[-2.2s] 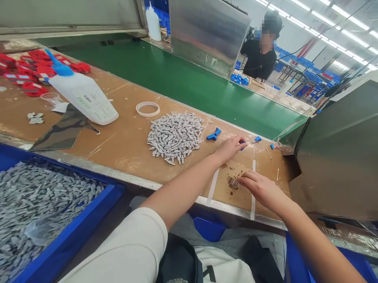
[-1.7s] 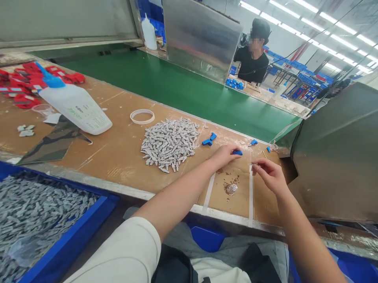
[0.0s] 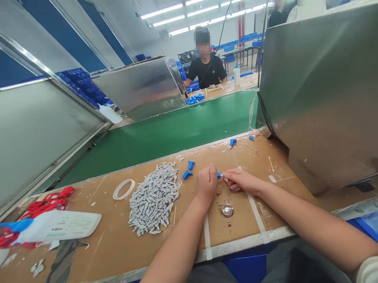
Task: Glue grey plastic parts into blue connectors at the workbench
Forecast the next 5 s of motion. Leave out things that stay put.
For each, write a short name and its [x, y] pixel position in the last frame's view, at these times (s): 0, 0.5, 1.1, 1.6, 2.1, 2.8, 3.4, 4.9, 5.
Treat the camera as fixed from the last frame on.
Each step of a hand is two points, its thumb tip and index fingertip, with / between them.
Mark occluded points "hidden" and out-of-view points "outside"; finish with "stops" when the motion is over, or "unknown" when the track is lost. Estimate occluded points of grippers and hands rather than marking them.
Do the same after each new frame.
blue plastic connector: [219, 175] [219, 177] [243, 140] stops
blue plastic connector: [187, 174] [187, 174] hidden hidden hidden [204, 162] [207, 163] [218, 169] [217, 169]
small grey plastic part: hidden hidden hidden [170, 162] [171, 155] [225, 210] [220, 203] [222, 167] [221, 168]
left hand: [213, 165]/[215, 178] [215, 167]/[217, 179] [197, 166]/[197, 163] unknown
right hand: [220, 173]/[229, 181] [220, 175]/[230, 184] [226, 166]/[229, 171] [175, 161]/[171, 163] [170, 156]/[173, 156] [231, 208]/[225, 209] [227, 200]/[222, 200] [223, 167]/[221, 167] [222, 167]/[220, 168]

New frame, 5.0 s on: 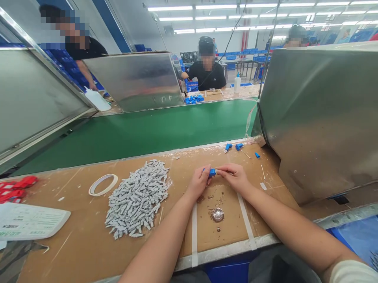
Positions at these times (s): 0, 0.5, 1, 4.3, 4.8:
blue plastic connector: [212, 172] [211, 175] [212, 172] [238, 150] [238, 150]
small grey plastic part: [216, 171] [215, 175] [215, 172] [240, 155] [240, 155]
right hand: [218, 171]/[215, 172] [215, 175]/[220, 182] [215, 172]/[219, 180] [351, 239]/[373, 257] [228, 208]/[227, 209]

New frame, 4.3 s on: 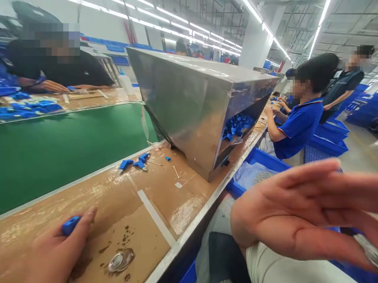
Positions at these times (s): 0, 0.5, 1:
small grey plastic part: [367, 248] [114, 258] [103, 282]
right hand: [213, 195]/[218, 200] [115, 256]/[121, 255] [119, 267]/outside

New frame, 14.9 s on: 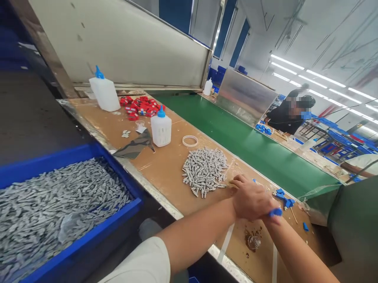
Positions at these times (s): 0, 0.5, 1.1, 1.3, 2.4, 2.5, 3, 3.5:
blue plastic connector: [264, 193] [265, 199] [261, 188] [264, 195] [265, 207] [265, 208] [264, 209] [265, 205]
small grey plastic part: hidden hidden [279, 207] [276, 211] [280, 221] [281, 216] [273, 211] [268, 209]

